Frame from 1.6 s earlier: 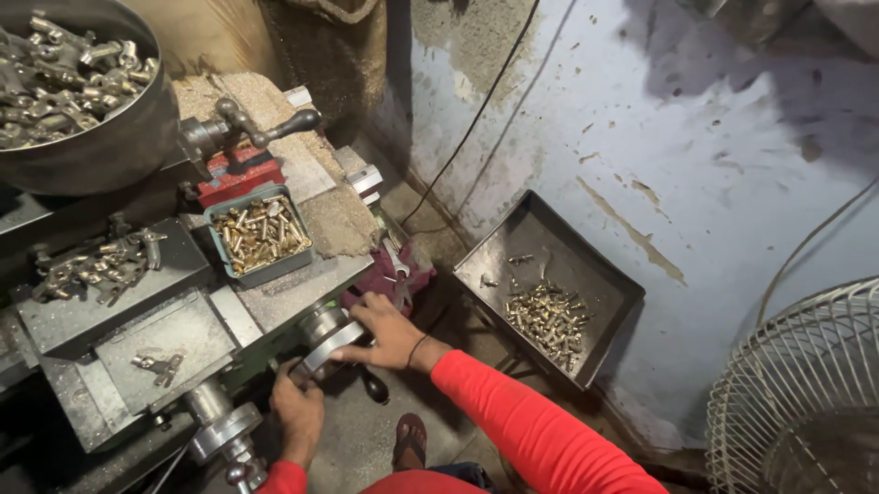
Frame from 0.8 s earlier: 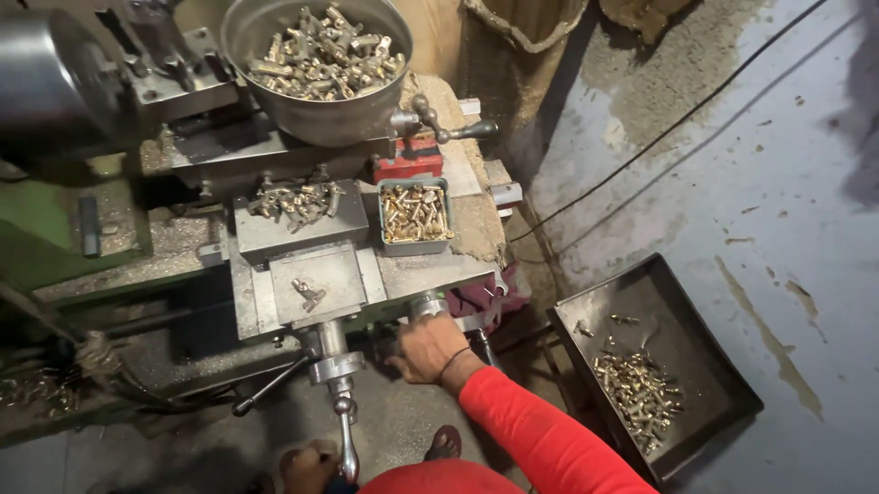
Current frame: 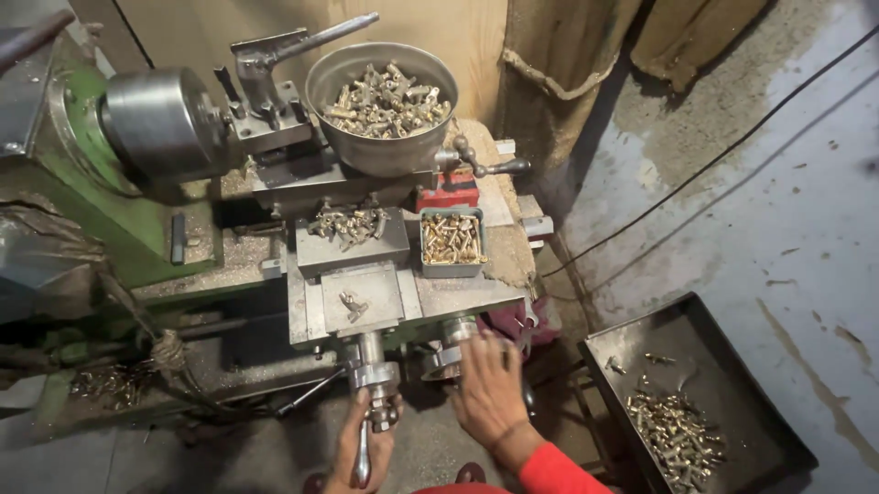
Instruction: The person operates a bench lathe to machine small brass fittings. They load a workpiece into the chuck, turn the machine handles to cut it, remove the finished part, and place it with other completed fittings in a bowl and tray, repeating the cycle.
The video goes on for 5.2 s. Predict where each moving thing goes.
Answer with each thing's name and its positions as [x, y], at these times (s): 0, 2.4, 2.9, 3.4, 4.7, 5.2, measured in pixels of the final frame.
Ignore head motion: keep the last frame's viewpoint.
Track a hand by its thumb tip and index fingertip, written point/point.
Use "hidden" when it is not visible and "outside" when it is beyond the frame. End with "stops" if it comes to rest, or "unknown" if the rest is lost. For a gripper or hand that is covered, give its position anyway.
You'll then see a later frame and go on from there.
steel carriage handwheel: [460, 360] [413, 344] [413, 344] [433, 330] [449, 355] [449, 355]
small bunch of brass fittings: [353, 305] [353, 305] hidden hidden [411, 305] hidden
right hand: [448, 390]/[462, 337] [440, 328]/[451, 306] [392, 301]/[387, 289] [473, 303]/[471, 282] [415, 314]/[424, 269] [459, 306]/[460, 294]

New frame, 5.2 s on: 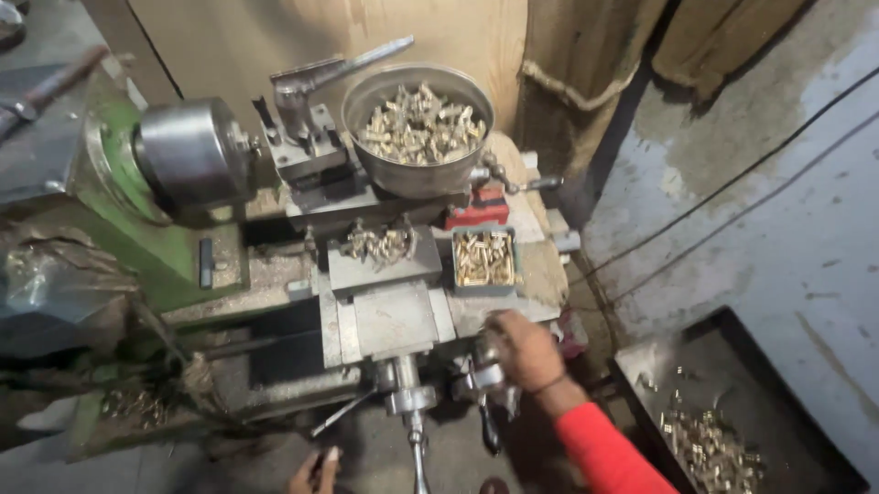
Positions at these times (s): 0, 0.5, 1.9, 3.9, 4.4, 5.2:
round steel lathe chuck: [192, 154] [192, 154] [192, 154] [192, 154] [172, 147] [166, 137]
gray power switch lever: [25, 277] [25, 277] [25, 277] outside outside outside
right hand: [493, 328]/[495, 316] [718, 459]/[723, 441] [580, 433]/[581, 421] unknown

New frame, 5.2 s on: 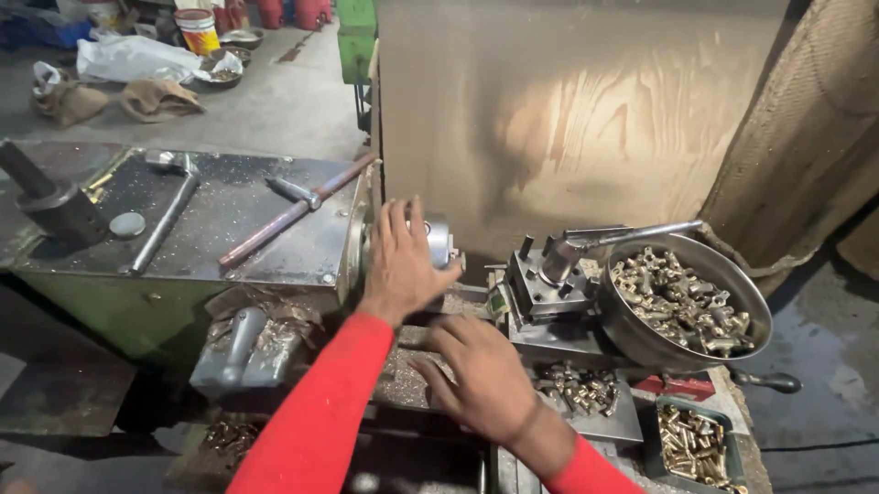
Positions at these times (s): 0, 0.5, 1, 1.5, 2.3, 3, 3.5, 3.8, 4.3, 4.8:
T-shaped chuck key with copper-colored bar: [310, 203] [309, 204] [413, 185] [414, 197] [423, 223] [404, 194] [397, 208] [397, 208] [397, 208] [417, 179]
small brass fitting: [459, 258] [459, 258] [459, 258] [459, 258] [459, 258] [459, 258] [461, 268] [494, 354] hidden hidden
small brass fitting: hidden hidden hidden hidden hidden [548, 415] outside outside [562, 459] [452, 293]
left hand: [457, 263]/[408, 198] [444, 290]/[409, 236] [444, 304]/[412, 247] [423, 207]/[384, 203] [469, 232]/[434, 202] [420, 202]/[397, 200] [464, 278]/[453, 255] [506, 379]/[506, 355] [469, 263]/[485, 233] [416, 196]/[403, 174]
right hand: [415, 367]/[427, 347] [279, 243]/[271, 209] [400, 193]/[415, 186] [423, 219]/[422, 191] [529, 441]/[521, 424] [555, 424]/[569, 415] outside/[605, 484] outside [570, 476]/[566, 458] [461, 306]/[460, 294]

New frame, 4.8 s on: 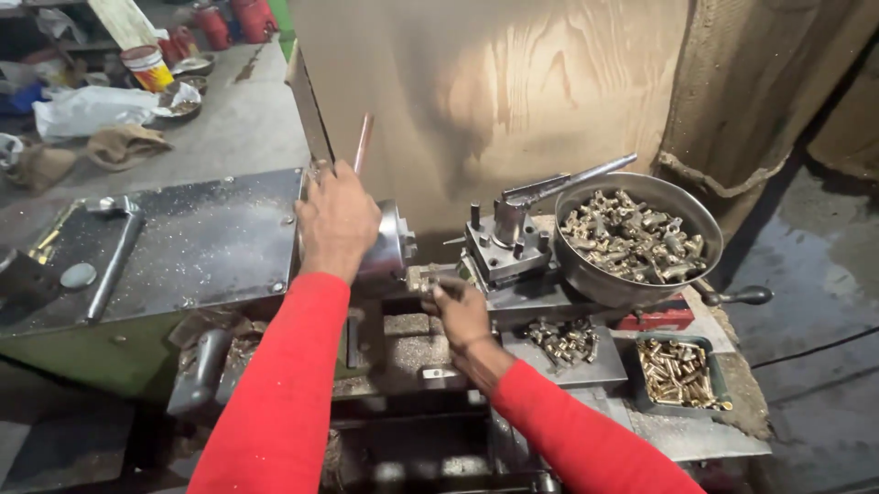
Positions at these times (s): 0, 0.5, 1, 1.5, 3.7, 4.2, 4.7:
T-shaped chuck key with copper-colored bar: [354, 176] [354, 175] [360, 197] [358, 200] [238, 233] stops
gray power switch lever: [207, 366] [207, 366] hidden hidden [137, 420] [130, 396] [139, 391]
small brass fitting: [423, 280] [413, 246] [414, 244] [419, 252] stops
left hand: [357, 193]/[339, 173] [357, 192]/[338, 178] [315, 195]/[299, 196] [354, 222]/[337, 218] [205, 357]/[188, 338] [203, 356]/[184, 341] [210, 352]/[188, 335]
right hand: [433, 290]/[431, 280] [425, 243]/[423, 239] [424, 244]/[419, 239] [418, 216]/[442, 183] outside outside/[270, 490] outside/[355, 444]

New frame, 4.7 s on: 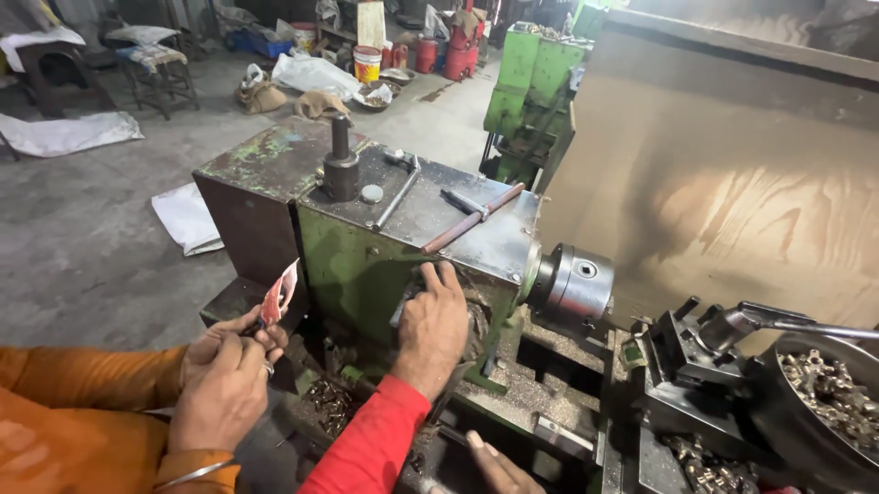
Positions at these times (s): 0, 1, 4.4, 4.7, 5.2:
gray power switch lever: [415, 292] [445, 323] [470, 333] stops
left hand: [445, 293]/[438, 271] [448, 298]/[443, 277] outside outside outside
right hand: [455, 485]/[482, 433] outside outside outside outside

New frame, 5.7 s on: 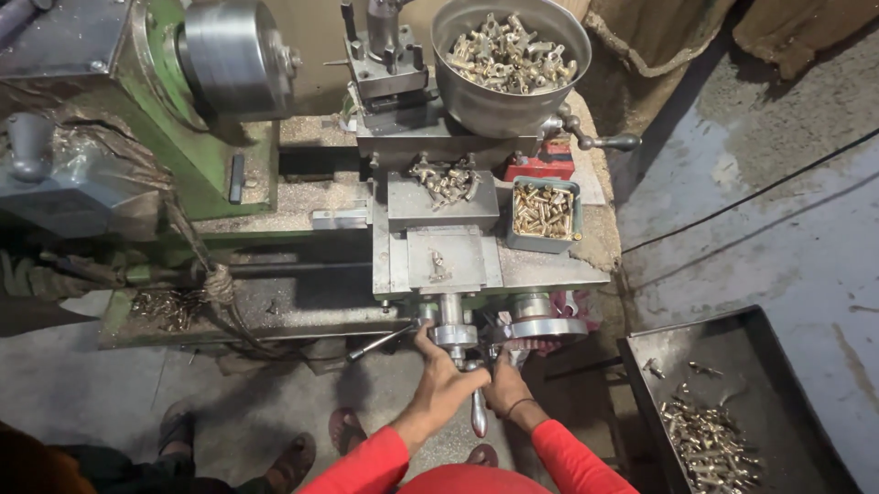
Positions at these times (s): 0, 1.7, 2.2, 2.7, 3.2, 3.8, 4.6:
steel carriage handwheel: [545, 327] [540, 322] [535, 324] [529, 322] [526, 325] stops
left hand: [483, 370]/[430, 323] [535, 370]/[537, 340] [512, 370]/[477, 330] [486, 338]/[487, 320] [490, 344]/[488, 321] [499, 338]/[488, 324] [487, 339]/[486, 317]
right hand: [478, 373]/[496, 354] [554, 339]/[564, 340] [558, 329]/[573, 311] [548, 327]/[573, 310] [530, 336]/[563, 307] [536, 335]/[562, 310] [536, 334]/[565, 323]

